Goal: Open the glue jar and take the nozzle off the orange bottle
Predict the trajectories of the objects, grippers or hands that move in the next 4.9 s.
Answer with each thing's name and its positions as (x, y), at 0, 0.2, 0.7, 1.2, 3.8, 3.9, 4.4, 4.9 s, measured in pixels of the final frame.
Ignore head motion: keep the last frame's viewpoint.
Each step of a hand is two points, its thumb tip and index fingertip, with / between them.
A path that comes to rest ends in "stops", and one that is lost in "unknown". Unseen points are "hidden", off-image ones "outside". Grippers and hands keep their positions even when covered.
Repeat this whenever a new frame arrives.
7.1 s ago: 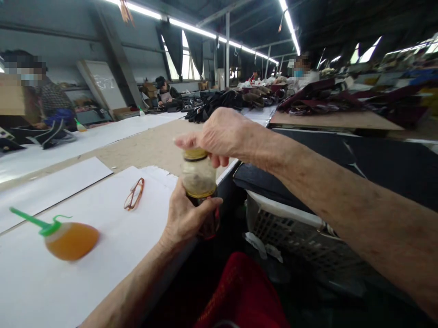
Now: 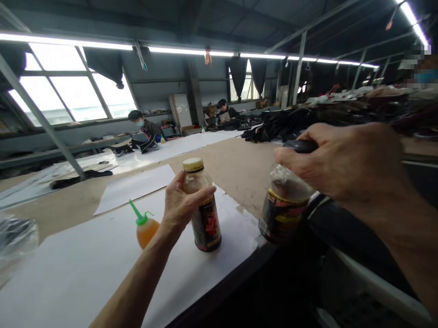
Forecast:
glue jar with red and black label: (203, 210) (201, 207) (199, 208) (203, 204) (217, 231) (218, 232) (205, 222) outside
yellow jar lid: (193, 164) (190, 164) (191, 165) (202, 163) (346, 255) (345, 256) (281, 236) (214, 214)
black-capped jar of dark liquid: (286, 199) (253, 172) (238, 176) stops
left hand: (214, 187)/(200, 173) (213, 195)/(198, 183) (212, 207)/(202, 193) (217, 207)/(205, 194) (229, 234)/(223, 203) (229, 234)/(224, 203) (227, 225)/(214, 193) (63, 233)/(34, 221)
right hand: (277, 147)/(289, 150) (246, 140)/(259, 138) (222, 145)/(237, 145) (208, 131)/(218, 148) (346, 228)/(329, 235) (345, 228)/(329, 234) (278, 215)/(273, 220) (214, 205)/(214, 209)

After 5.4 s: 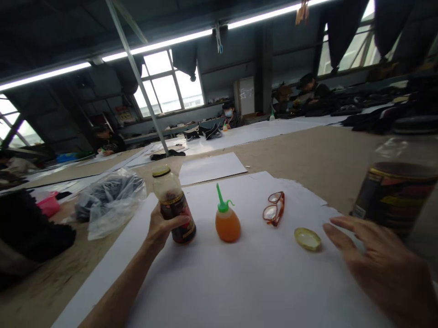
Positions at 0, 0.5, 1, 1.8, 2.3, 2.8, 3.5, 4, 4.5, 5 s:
orange squeeze bottle: (228, 225) (228, 225) (230, 245) (239, 246) (245, 273) (247, 257) (248, 258) (247, 258) (246, 258) (250, 251)
green nozzle cap: (222, 202) (222, 202) (229, 217) (229, 224) (233, 251) (238, 232) (231, 232) (240, 231) (238, 228) (239, 223)
left hand: (188, 215)/(179, 201) (176, 222)/(153, 199) (246, 247)/(235, 225) (247, 258)/(249, 241) (237, 312)/(252, 280) (259, 258)/(250, 251) (255, 285)/(254, 265) unknown
right hand: (330, 225)/(325, 224) (230, 211)/(230, 197) (224, 217)/(232, 221) (229, 232)/(227, 235) (231, 264)/(233, 278) (234, 236)/(247, 241) (226, 239)/(227, 246) (233, 238)/(249, 251) (230, 234)/(241, 242) (240, 232)/(248, 235)

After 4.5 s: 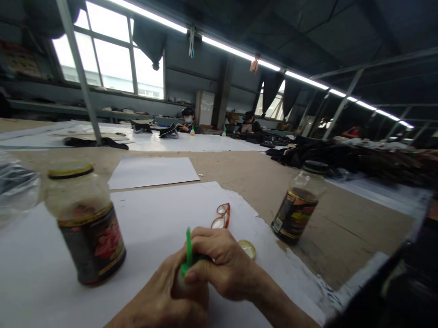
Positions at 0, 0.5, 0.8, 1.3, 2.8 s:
orange squeeze bottle: (189, 288) (194, 277) (195, 280) (197, 288) (196, 287)
green nozzle cap: (189, 258) (191, 249) (188, 249) (233, 220) (270, 231)
left hand: (201, 301)/(205, 274) (198, 282)/(201, 270) (198, 293)/(204, 277) (198, 306)/(208, 273) (85, 254)/(19, 240)
right hand: (176, 268)/(190, 275) (189, 260)/(198, 262) (187, 259)/(184, 258) (236, 221)/(229, 218) (265, 235)/(262, 231)

